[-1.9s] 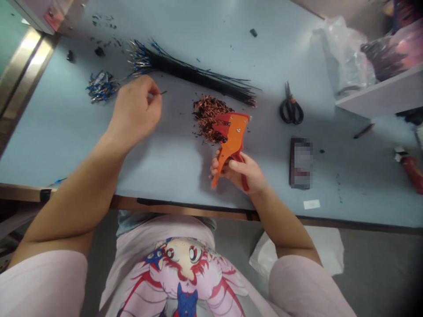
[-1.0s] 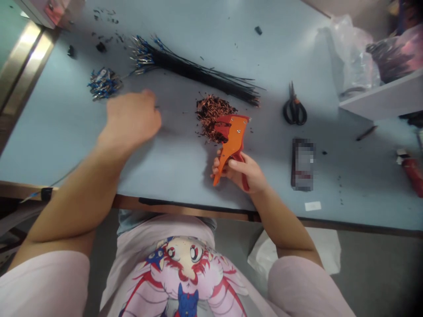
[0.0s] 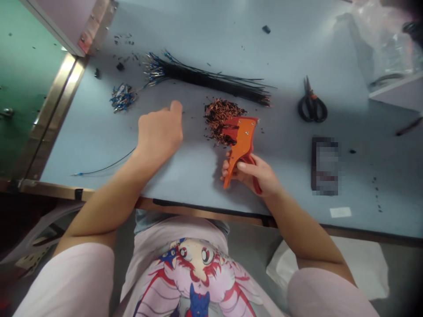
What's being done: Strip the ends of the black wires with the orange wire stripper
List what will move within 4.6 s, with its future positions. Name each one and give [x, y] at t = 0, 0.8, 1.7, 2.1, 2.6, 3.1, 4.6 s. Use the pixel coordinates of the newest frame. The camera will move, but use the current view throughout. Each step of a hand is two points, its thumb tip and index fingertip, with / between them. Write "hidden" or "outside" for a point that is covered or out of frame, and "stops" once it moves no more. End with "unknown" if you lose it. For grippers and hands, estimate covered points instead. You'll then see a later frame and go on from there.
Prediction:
black wire with blue tip: [131, 152] [124, 153] [150, 150] [160, 153] [161, 153] stops
left hand: [173, 120]/[172, 115] [172, 122]/[171, 122] [201, 124]/[204, 124] [209, 132]/[209, 134] [212, 136]/[212, 141] [210, 137]/[213, 139] [209, 134]/[210, 135]
right hand: [237, 164]/[230, 156] [236, 163]/[228, 155] [234, 165]/[228, 156] [238, 171]/[226, 164] [234, 173]/[228, 171] [232, 172]/[228, 170] [237, 169]/[231, 164]

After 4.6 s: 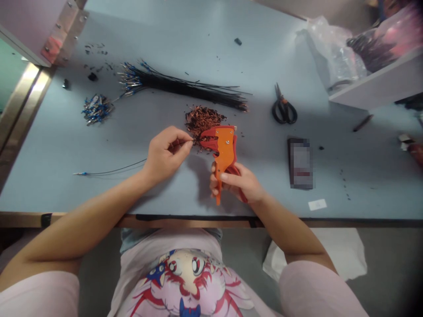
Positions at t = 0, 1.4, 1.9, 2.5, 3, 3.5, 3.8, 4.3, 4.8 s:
orange wire stripper: [225, 158] [225, 163] [226, 163] [230, 153] [192, 187] [200, 186] stops
black wire with blue tip: [137, 163] [142, 164] [142, 164] [134, 160] [130, 152] [153, 156] [157, 159] [133, 140] [129, 147]
left hand: [189, 143]/[191, 144] [192, 147]/[194, 148] [191, 147]/[192, 151] [183, 138]/[184, 141] [180, 135]/[183, 138] [203, 169]/[203, 171] [204, 173]/[198, 176] [176, 137]/[174, 139] [181, 137]/[180, 138]
right hand: [218, 176]/[213, 171] [214, 180]/[216, 181] [214, 178]/[223, 185] [226, 166]/[216, 163] [197, 197]/[198, 176] [220, 169]/[217, 165] [221, 173]/[220, 176] [254, 152]/[250, 154] [238, 161]/[229, 159]

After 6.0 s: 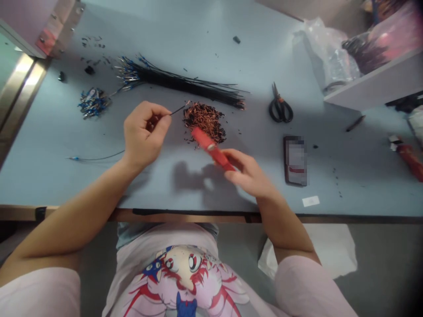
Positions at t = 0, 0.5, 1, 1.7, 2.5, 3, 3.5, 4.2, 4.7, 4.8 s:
orange wire stripper: [217, 154] [219, 158] [222, 158] [222, 161] [203, 175] [195, 179] stops
black wire with blue tip: [124, 151] [130, 158] [136, 158] [136, 158] [109, 136] [142, 145] [151, 155] [153, 148] stops
left hand: [169, 117]/[171, 119] [186, 133]/[186, 136] [191, 141]/[192, 145] [191, 144]/[193, 149] [166, 117]/[166, 118] [195, 154]/[199, 158] [206, 162]/[202, 166] [201, 162]/[195, 166] [206, 163]/[202, 164] [206, 162]/[202, 163]
right hand: [226, 174]/[215, 160] [215, 177]/[208, 167] [215, 182]/[210, 172] [212, 182]/[215, 179] [203, 184]/[206, 169] [212, 168]/[217, 155] [214, 166]/[211, 168] [214, 163]/[210, 168] [211, 169]/[208, 165] [210, 169]/[208, 165]

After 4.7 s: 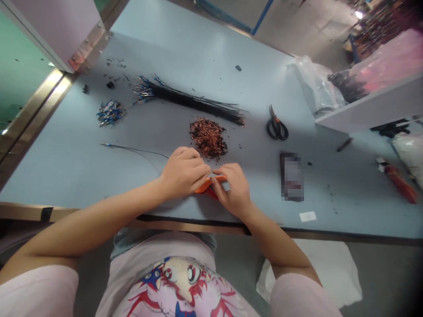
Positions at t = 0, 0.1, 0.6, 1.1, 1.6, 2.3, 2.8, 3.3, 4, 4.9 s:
orange wire stripper: [206, 186] [206, 186] [206, 186] [206, 186] [206, 186] [206, 186] [200, 187] [236, 148] [222, 165] [226, 166]
black wire with blue tip: [161, 155] [161, 155] [166, 163] [139, 140] [149, 149] [142, 154] [137, 155] [137, 154] [158, 166] [161, 166]
left hand: [211, 172]/[207, 173] [211, 172]/[207, 173] [208, 183]/[204, 187] [189, 145]/[188, 149] [196, 154]/[200, 154] [191, 146]/[194, 147] [184, 133]/[185, 133] [177, 127]/[181, 128] [205, 156]/[207, 156] [205, 162]/[212, 162]
right hand: [215, 178]/[212, 175] [214, 178]/[212, 175] [214, 183]/[215, 188] [245, 170]/[246, 176] [218, 161]/[219, 154] [230, 157]/[231, 160] [208, 194]/[207, 182] [239, 163]/[223, 156] [223, 180]/[208, 171] [224, 179]/[216, 178]

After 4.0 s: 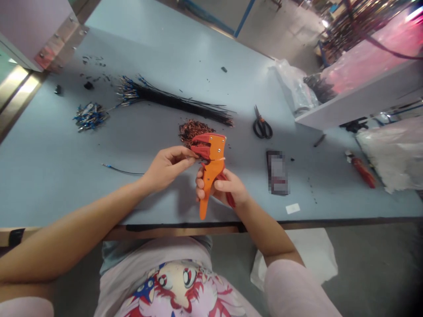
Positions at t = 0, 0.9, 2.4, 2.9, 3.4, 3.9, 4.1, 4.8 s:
orange wire stripper: [213, 169] [218, 169] [220, 159] [222, 159] [181, 194] stops
black wire with blue tip: [147, 173] [151, 173] [135, 163] [118, 148] [130, 142] [155, 151] [154, 148] [180, 136]
left hand: [195, 160]/[198, 160] [196, 165]/[203, 165] [184, 156]/[188, 154] [165, 130]/[167, 129] [177, 144]/[184, 138] [191, 163]/[197, 161] [176, 151]/[178, 152] [157, 135]/[159, 130]
right hand: [215, 183]/[199, 175] [216, 183]/[208, 181] [219, 157]/[215, 165] [220, 171]/[208, 171] [187, 194]/[188, 178] [206, 170]/[199, 169] [210, 165]/[207, 166] [237, 145]/[230, 142]

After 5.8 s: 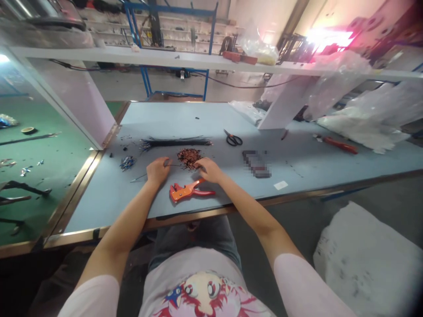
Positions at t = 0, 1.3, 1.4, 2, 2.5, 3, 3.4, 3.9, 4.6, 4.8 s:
black wire with blue tip: [162, 167] [153, 165] [154, 164] [152, 169] [156, 166] [159, 164] [160, 165] [159, 165] [158, 163] [158, 162]
right hand: [200, 169]/[193, 167] [207, 158]/[209, 154] unknown

